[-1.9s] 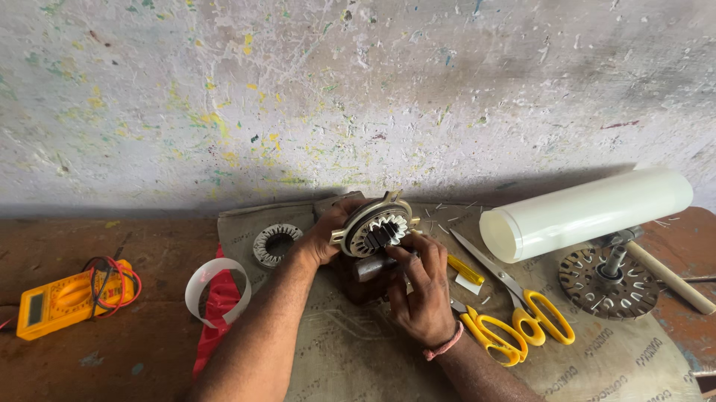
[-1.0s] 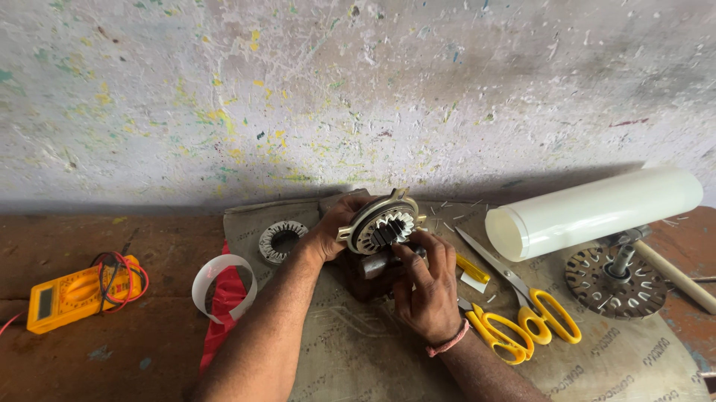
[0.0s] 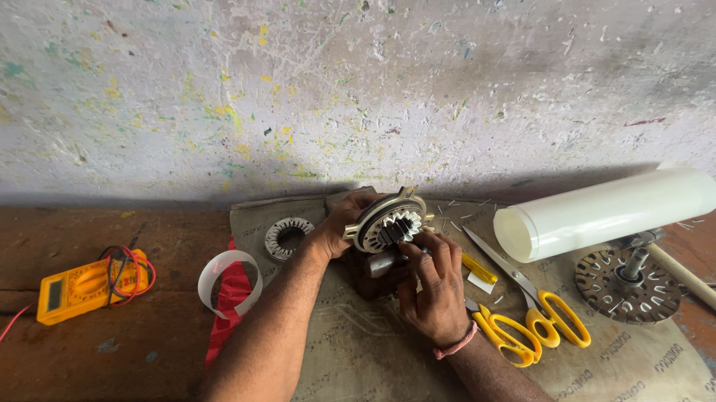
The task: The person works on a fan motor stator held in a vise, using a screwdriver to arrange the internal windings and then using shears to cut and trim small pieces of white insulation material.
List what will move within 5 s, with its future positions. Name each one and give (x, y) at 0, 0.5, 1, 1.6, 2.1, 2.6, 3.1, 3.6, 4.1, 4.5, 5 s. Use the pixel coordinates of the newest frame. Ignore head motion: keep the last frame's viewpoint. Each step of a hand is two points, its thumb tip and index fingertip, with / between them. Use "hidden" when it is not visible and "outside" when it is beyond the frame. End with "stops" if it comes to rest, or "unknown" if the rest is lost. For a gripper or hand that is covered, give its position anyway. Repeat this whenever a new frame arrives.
small white insulation piece: (482, 283) (482, 283) (482, 283) (482, 283) (479, 280) (439, 328) (434, 363) (442, 353) stops
left hand: (389, 213)/(402, 207) (389, 216)/(398, 208) (380, 186)/(398, 196) (377, 189)/(396, 199) (358, 174)/(372, 187) (401, 337)/(397, 317) (424, 337)/(423, 331) (430, 319)/(429, 305) (429, 324)/(426, 298) (423, 319)/(422, 313) (426, 324)/(429, 321)
right hand: (411, 279)/(403, 241) (407, 276)/(406, 242) (481, 270)/(484, 254) (493, 262)/(492, 253) (484, 285)/(476, 268) (454, 317)/(450, 310) (552, 176)/(549, 190) (444, 322)/(441, 302) (444, 324)/(436, 316) (440, 322)/(438, 315) (442, 326)/(442, 320)

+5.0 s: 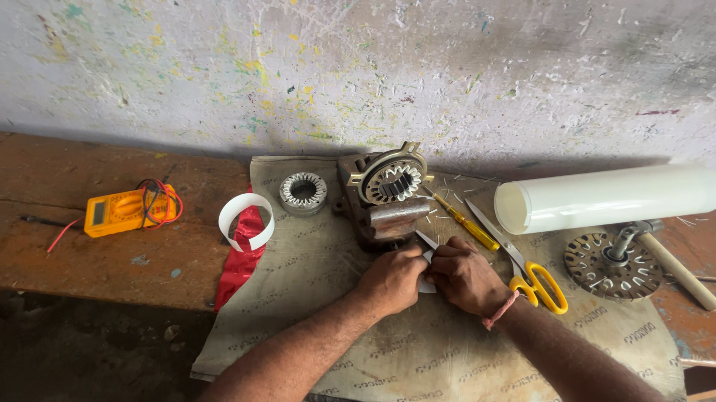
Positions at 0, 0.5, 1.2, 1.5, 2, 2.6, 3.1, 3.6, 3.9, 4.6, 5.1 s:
small yellow-handled scissors: (432, 243) (432, 243) (432, 243) (432, 243) (471, 272) (509, 299) (501, 293) (508, 291) (501, 294) (497, 295) (496, 291)
small white insulation piece: (426, 286) (427, 282) (426, 281) (429, 282) (429, 286) (438, 276) (431, 276) (430, 276) (432, 275) (426, 264) (428, 260)
left hand: (416, 275)/(420, 274) (410, 281)/(418, 275) (410, 279)/(415, 275) (414, 280)/(418, 278) (416, 289)/(414, 282) (441, 287)/(423, 275) (431, 300)/(416, 288) (430, 300)/(414, 288) (431, 302)/(415, 290) (434, 307)/(413, 263) (413, 278)/(427, 239)
right hand: (431, 279)/(431, 273) (442, 299)/(440, 269) (472, 272)/(482, 248) (468, 266)/(477, 241) (442, 258)/(441, 246) (470, 274)/(465, 271) (441, 272)/(451, 273) (442, 267)/(449, 268) (438, 274)/(445, 272) (441, 282)/(432, 266) (446, 282)/(429, 259)

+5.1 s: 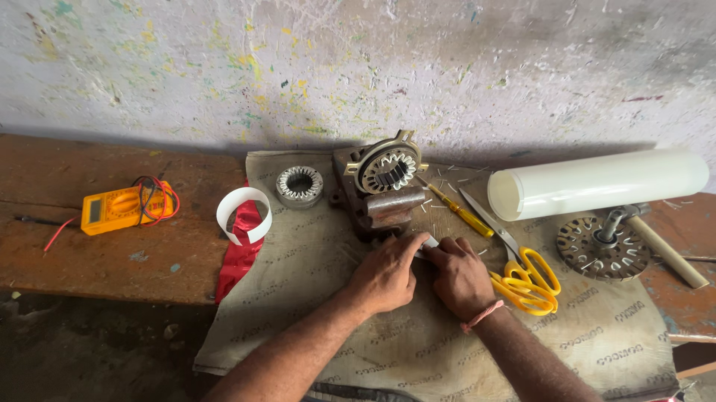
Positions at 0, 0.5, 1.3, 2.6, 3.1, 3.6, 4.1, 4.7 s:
small white insulation piece: (422, 250) (422, 249) (418, 256) (428, 261) (424, 255) (421, 254) (382, 178) (382, 174)
left hand: (408, 269)/(420, 230) (408, 266)/(417, 232) (407, 262)/(412, 249) (421, 258)/(413, 261) (415, 252)/(408, 258) (360, 232)/(345, 247) (341, 244)/(322, 252) (345, 244)/(326, 249)
right hand: (441, 272)/(423, 250) (442, 281)/(421, 254) (457, 282)/(465, 244) (418, 273)/(421, 259) (419, 273)/(420, 252) (427, 258)/(424, 254) (392, 185)/(389, 183) (389, 190)/(381, 177)

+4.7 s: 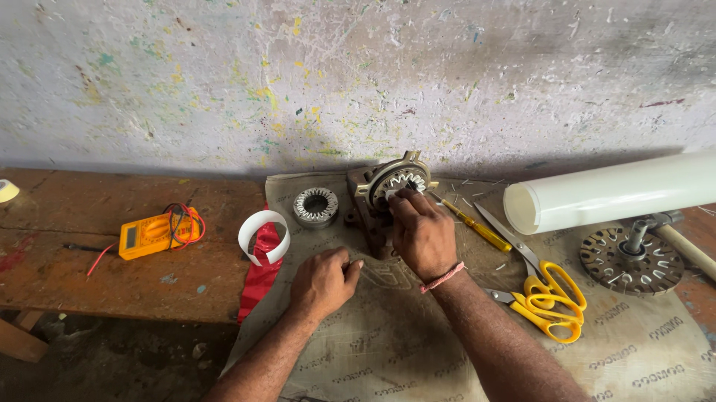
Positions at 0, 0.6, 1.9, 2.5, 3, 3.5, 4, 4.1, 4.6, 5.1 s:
small yellow-handled scissors: (514, 300) (514, 300) (505, 294) (484, 263) stops
large yellow-handled shears: (529, 258) (529, 258) (529, 258) (542, 260) (537, 247) (448, 315) (444, 313) (444, 313) (448, 317) (509, 278)
small white insulation piece: (392, 195) (392, 198) (378, 292) (381, 291) (398, 270) (405, 232) (405, 234) (405, 234) (409, 237) (401, 247)
left hand: (361, 263)/(342, 268) (360, 265)/(342, 271) (381, 293)/(380, 292) (383, 295)/(381, 294) (397, 274)/(399, 280) (405, 234)/(402, 243) (409, 236)/(405, 246) (407, 236)/(406, 246) (412, 240)/(409, 250) (398, 245)/(400, 250)
right hand: (399, 211)/(391, 199) (403, 220)/(396, 201) (497, 302)/(497, 282) (543, 265)/(549, 254) (555, 283)/(553, 253) (473, 392)/(452, 325) (466, 393)/(451, 326) (467, 391)/(452, 326) (467, 397)/(453, 332) (520, 329)/(520, 296)

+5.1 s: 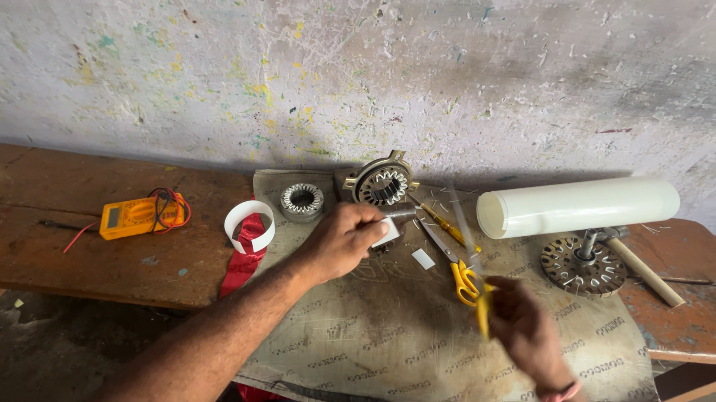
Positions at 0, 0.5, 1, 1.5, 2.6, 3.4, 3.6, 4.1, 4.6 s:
small yellow-handled scissors: (454, 261) (454, 261) (454, 261) (454, 261) (454, 261) (465, 243) (485, 262) (477, 298) (474, 301)
large yellow-handled shears: (475, 268) (511, 265) stops
small white insulation piece: (386, 231) (398, 288) (414, 288) (412, 287) (412, 289) (415, 285) (416, 281) (419, 278) (419, 276)
left hand: (384, 229)/(385, 234) (399, 280)/(395, 278) (410, 277)/(408, 262) (400, 278)/(402, 272) (402, 281)/(404, 281) (415, 295)/(406, 281) (421, 293)/(404, 284) stops
right hand: (482, 312)/(484, 285) (509, 283)/(506, 280) (421, 278)/(416, 270) (418, 279)/(415, 274) (420, 286)/(415, 281) (457, 241)/(454, 221) (475, 235)/(465, 240) (434, 276)/(442, 276) (432, 277)/(439, 275)

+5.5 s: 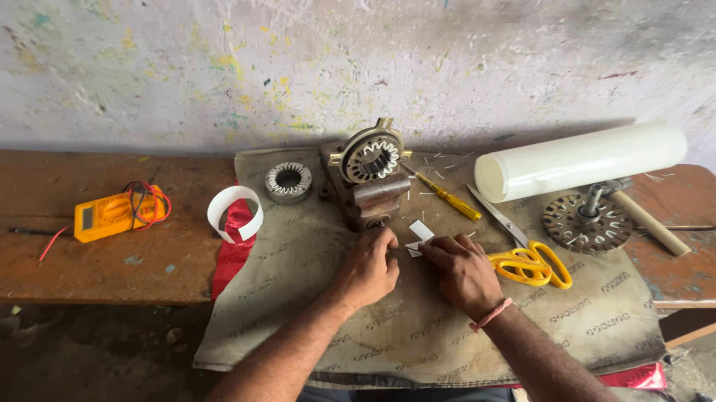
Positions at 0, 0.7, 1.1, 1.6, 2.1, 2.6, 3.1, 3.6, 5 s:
small yellow-handled scissors: (483, 259) (486, 255) (493, 257) (428, 178) (424, 208) stops
large yellow-handled shears: (520, 238) (520, 238) (520, 238) (520, 238) (522, 237) (515, 233) (434, 284) (413, 286) (426, 293)
small white insulation piece: (415, 249) (416, 245) (416, 249) (417, 247) (412, 242) (384, 243) (378, 211) (387, 220) (395, 229)
left hand: (393, 259)/(393, 244) (393, 269)/(407, 233) (407, 256)/(406, 241) (414, 253)/(400, 236) (407, 248)/(397, 251) (390, 241)/(392, 240) (381, 209)/(383, 213) (385, 221)/(387, 225) (396, 231)/(397, 240)
right hand: (444, 268)/(422, 246) (446, 270)/(420, 247) (451, 263)/(431, 249) (437, 219)/(424, 209) (531, 261)/(528, 247) (536, 269)/(529, 241) (452, 356)/(425, 292) (428, 360)/(413, 288) (430, 362)/(421, 295)

